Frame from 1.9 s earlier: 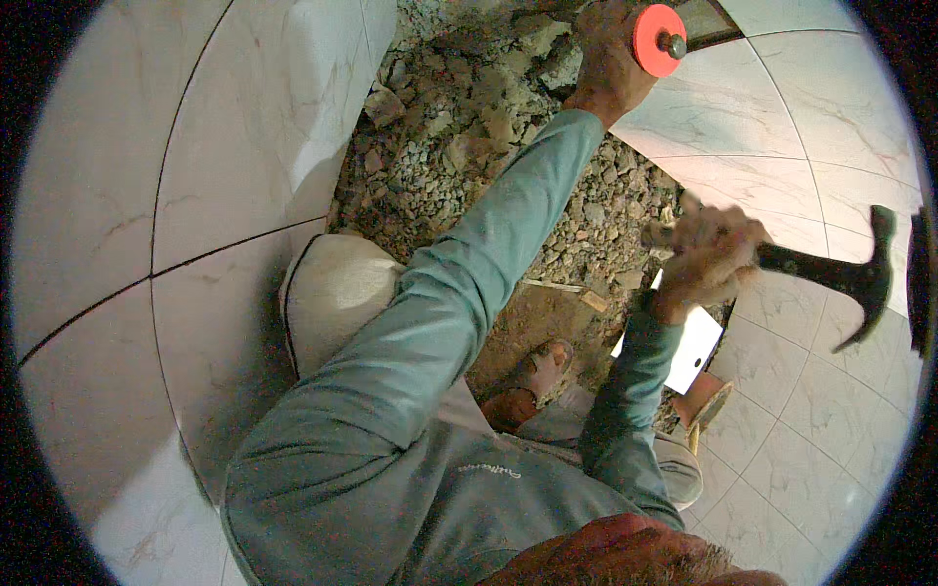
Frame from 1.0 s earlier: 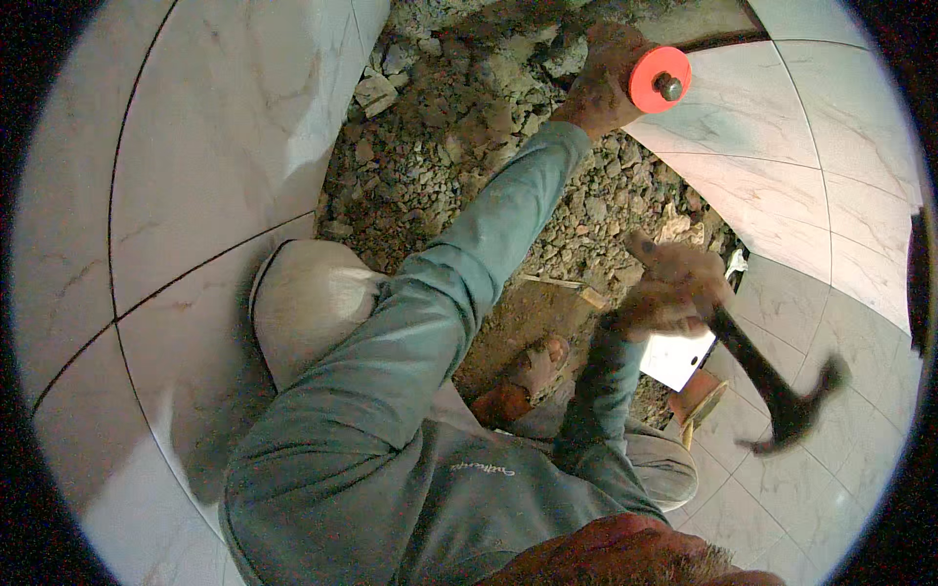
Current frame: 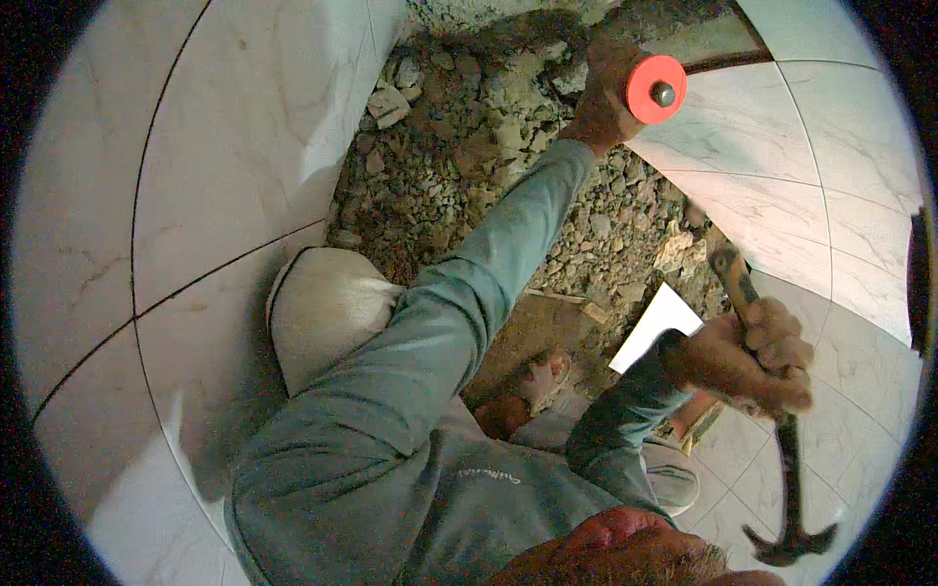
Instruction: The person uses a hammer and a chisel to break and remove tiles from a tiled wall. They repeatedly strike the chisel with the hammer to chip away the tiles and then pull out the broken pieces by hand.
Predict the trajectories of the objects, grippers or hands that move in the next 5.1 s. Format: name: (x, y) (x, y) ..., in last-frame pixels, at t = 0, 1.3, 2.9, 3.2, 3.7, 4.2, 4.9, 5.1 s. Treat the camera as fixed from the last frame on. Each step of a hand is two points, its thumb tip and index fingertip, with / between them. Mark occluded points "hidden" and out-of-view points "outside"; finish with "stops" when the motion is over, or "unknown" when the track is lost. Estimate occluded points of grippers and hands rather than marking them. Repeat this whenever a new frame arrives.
black claw hammer: (787, 439) (762, 296) (857, 277) (741, 154) (735, 146) (739, 141) (865, 305) (726, 157)
chisel with orange grip and hand guard: (642, 88) (696, 147) (693, 48) (701, 45) (681, 43) (669, 29) (650, 36) (662, 51)
left hand: (665, 107)/(659, 77) (721, 159)/(720, 133) (722, 64)/(717, 38) (716, 58)/(713, 29) (702, 58)/(699, 32) (697, 42)/(693, 12) (676, 51)/(668, 23) (674, 59)/(668, 34)
right hand: (802, 354)/(762, 333) (720, 287)/(709, 289) (807, 262)/(782, 273) (732, 209)/(723, 215) (713, 193)/(707, 203) (714, 188)/(711, 203) (824, 261)/(792, 272) (706, 206)/(700, 204)

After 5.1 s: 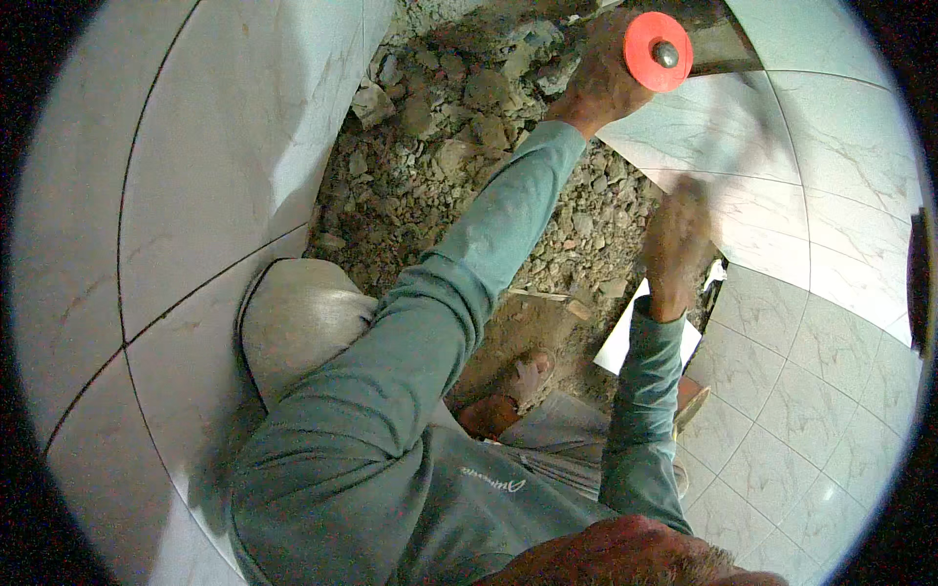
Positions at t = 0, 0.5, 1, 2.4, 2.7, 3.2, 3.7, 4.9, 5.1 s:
black claw hammer: (711, 158) (713, 222) (779, 306) (791, 331) (756, 209) (721, 192) (737, 239) (775, 339) (718, 227)
chisel with orange grip and hand guard: (645, 51) (626, 131) (621, 83) (612, 65) (613, 78) (570, 86) (702, 125) (698, 86) (680, 94)
left hand: (657, 59)/(652, 34) (644, 147)/(635, 114) (652, 92)/(636, 64) (642, 77)/(625, 51) (638, 86)/(621, 57) (589, 90)/(582, 83) (729, 151)/(732, 122) (703, 112)/(705, 84) (681, 119)/(688, 85)
right hand: (692, 206)/(685, 204) (667, 243)/(660, 253) (716, 283)/(692, 292) (703, 225)/(696, 230) (703, 216)/(685, 221) (676, 212)/(666, 221) (699, 250)/(683, 266) (708, 271)/(705, 259) (672, 260)/(661, 255)

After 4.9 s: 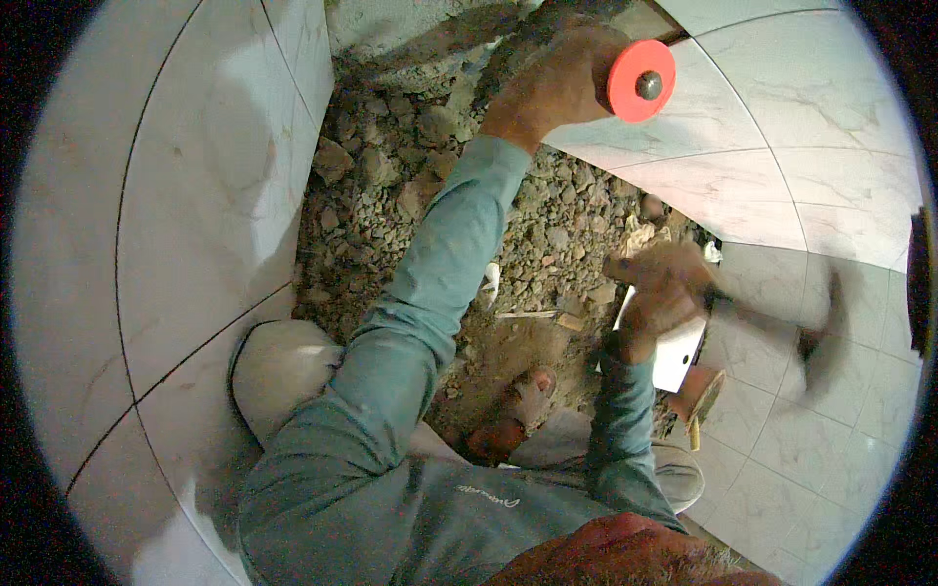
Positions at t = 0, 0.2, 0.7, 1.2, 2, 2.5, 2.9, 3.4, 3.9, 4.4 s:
black claw hammer: (755, 316) (677, 213) (763, 309) (808, 326) (728, 247) (716, 249) (727, 249) (744, 277) (718, 249) (601, 208)
chisel with orange grip and hand guard: (626, 75) (621, 95) (662, 99) (635, 99) (598, 138) (617, 142) (620, 132) (633, 151) (818, 242) (849, 255)
left hand: (637, 99)/(632, 70) (619, 112)/(620, 76) (645, 84)/(653, 58) (629, 96)/(644, 61) (611, 103)/(610, 84) (602, 94)/(601, 80) (607, 91)/(607, 79) (606, 99)/(600, 76) (553, 33)/(543, 9) (534, 7)/outside
right hand: (667, 261)/(665, 249) (636, 257)/(624, 254) (720, 306)/(698, 317) (753, 292)/(719, 296) (684, 247)/(669, 256) (675, 239)/(661, 267) (724, 265)/(662, 244) (719, 288)/(671, 287) (698, 284)/(656, 283) (594, 244)/(580, 262)

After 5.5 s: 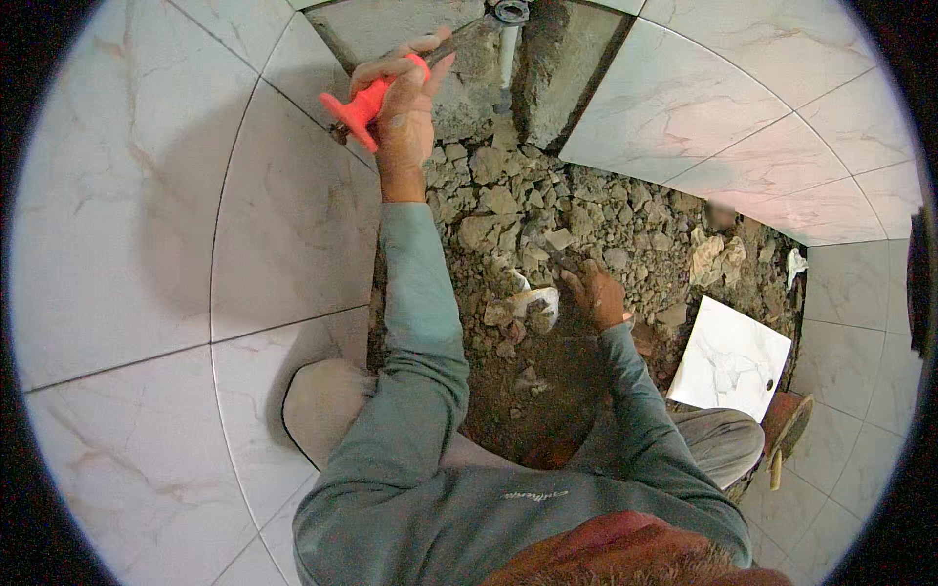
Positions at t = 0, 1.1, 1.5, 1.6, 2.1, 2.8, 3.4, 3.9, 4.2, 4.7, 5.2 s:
black claw hammer: (564, 264) (589, 279) stops
chisel with orange grip and hand guard: (384, 91) (389, 110) (387, 186) (414, 214) (557, 247) (520, 307) stops
left hand: (414, 69)/(405, 61) (449, 77)/(433, 72) (461, 138)/(444, 130) (474, 163)/(455, 154) (554, 240)/(532, 220) (496, 51)/(479, 42) (513, 17)/(500, 12) (505, 47)/(503, 25) (495, 19)/(506, 15) (446, 8)/(447, 25) (495, 26)/(498, 27)
right hand: (568, 275)/(588, 266) (535, 29)/(535, 11) (500, 15)/(516, 24) (499, 13)/(511, 20) (506, 1)/(520, 2) (489, 30)/(498, 35) (516, 19)/(529, 38) (514, 42)/(529, 49) (524, 23)/(535, 41) (527, 194)/(524, 181) (531, 98)/(533, 90)

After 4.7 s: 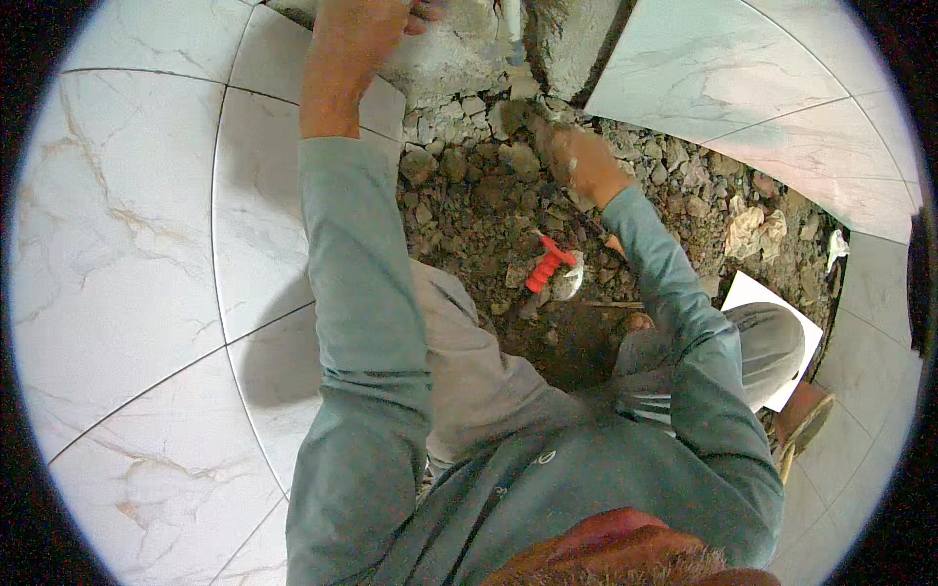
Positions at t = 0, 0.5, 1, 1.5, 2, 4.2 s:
left hand: outside outside (465, 11)/outside (489, 24)/outside (489, 28)/outside (323, 64)/(319, 58)
right hand: (552, 151)/(550, 137) (544, 55)/(547, 44) outside outside outside (568, 268)/(539, 253)

